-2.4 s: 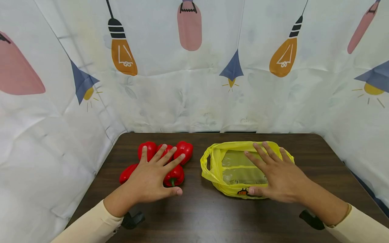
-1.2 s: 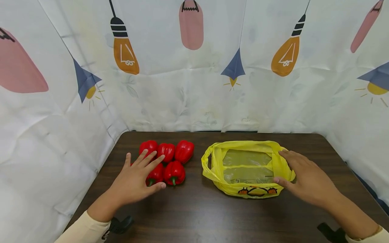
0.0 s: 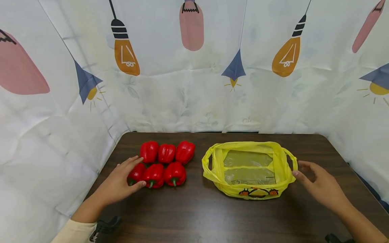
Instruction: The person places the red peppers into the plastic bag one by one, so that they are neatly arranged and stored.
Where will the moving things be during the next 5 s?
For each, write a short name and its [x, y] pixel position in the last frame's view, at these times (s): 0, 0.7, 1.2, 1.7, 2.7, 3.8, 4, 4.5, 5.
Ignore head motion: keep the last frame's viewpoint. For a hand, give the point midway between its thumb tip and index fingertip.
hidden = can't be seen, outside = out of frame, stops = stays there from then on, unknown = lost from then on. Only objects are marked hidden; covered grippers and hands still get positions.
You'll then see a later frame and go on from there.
left hand: [137, 173] [133, 174] [132, 174] [131, 175] [126, 174] [126, 175] [125, 175] [124, 174] [122, 172]

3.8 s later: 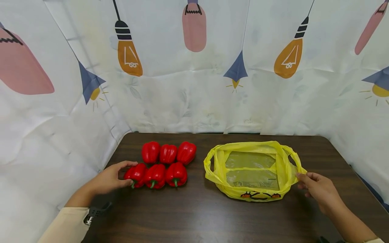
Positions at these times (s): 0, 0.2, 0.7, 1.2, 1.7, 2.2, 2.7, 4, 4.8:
red bell pepper: [136, 175] [136, 176] [136, 175] [134, 173] [137, 165] [151, 163] [166, 165] [195, 168] [208, 168]
left hand: [127, 175] [127, 175] [126, 174] [124, 172] [126, 165] [141, 163] [157, 164] [187, 168] [200, 168]

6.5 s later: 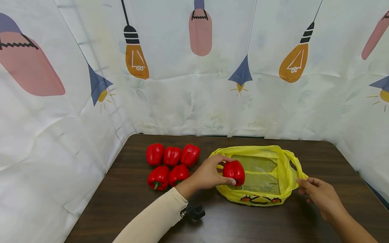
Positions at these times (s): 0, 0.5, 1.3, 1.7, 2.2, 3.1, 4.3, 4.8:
left hand: [229, 173] [229, 176] [227, 177] [221, 174] [211, 172] [187, 163] [157, 154] [149, 153]

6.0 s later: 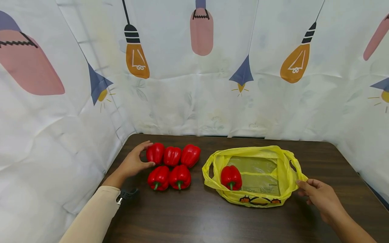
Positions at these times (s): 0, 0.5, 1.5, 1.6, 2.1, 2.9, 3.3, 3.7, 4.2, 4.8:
red bell pepper: [156, 153] [155, 154] [161, 145] [164, 146] [177, 148] [197, 151] [208, 152] [215, 154] [223, 155] [225, 153]
left hand: [146, 154] [146, 156] [152, 147] [154, 147] [169, 149] [190, 152] [200, 154] [209, 156] [217, 156] [220, 156]

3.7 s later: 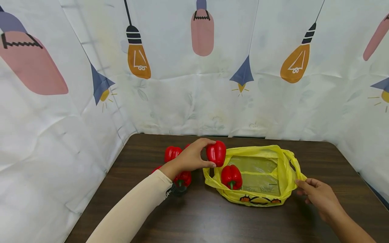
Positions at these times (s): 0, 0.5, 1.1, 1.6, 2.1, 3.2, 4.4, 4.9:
red bell pepper: [216, 153] [223, 155] [226, 153] [228, 154] [229, 156] stops
left hand: [210, 155] [217, 156] [221, 155] [223, 157] [224, 157] [207, 158] [167, 170] [155, 173]

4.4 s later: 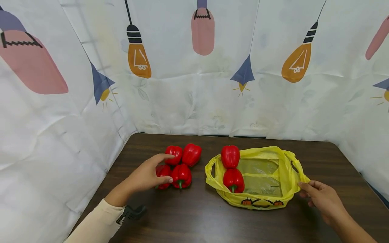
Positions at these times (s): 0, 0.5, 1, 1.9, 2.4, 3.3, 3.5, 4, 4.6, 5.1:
red bell pepper: [163, 176] [163, 176] [163, 176] [162, 177] [162, 180] [163, 172] [169, 169] [182, 165] [204, 169] [218, 171]
left hand: [167, 170] [155, 173] [152, 176] [150, 176] [150, 179] [152, 172] [158, 170] [171, 167] [194, 171] [210, 173]

